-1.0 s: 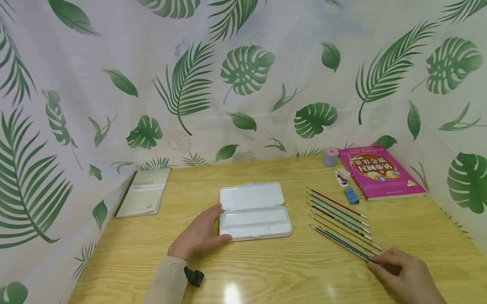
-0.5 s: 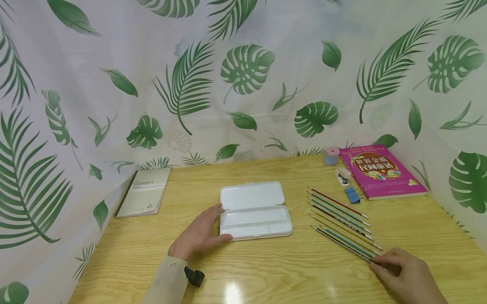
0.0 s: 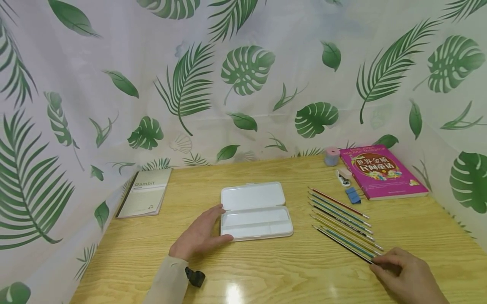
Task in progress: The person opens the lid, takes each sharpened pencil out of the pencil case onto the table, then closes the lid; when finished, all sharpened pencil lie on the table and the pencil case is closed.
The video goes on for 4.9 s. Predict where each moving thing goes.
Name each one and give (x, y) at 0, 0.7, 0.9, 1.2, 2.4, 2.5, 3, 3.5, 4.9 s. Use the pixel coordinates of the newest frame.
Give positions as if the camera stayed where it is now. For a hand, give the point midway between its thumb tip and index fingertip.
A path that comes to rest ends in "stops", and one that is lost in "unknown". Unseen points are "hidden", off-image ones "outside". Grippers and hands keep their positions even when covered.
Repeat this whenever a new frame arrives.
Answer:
white plastic pencil case: (256, 212) (256, 212) (256, 212) (256, 212) (256, 212) (256, 212) (256, 211) (255, 210) (255, 222)
right hand: (366, 256) (356, 250) (344, 237) (325, 219) (282, 179) (281, 179) (281, 178) (282, 174) (288, 213)

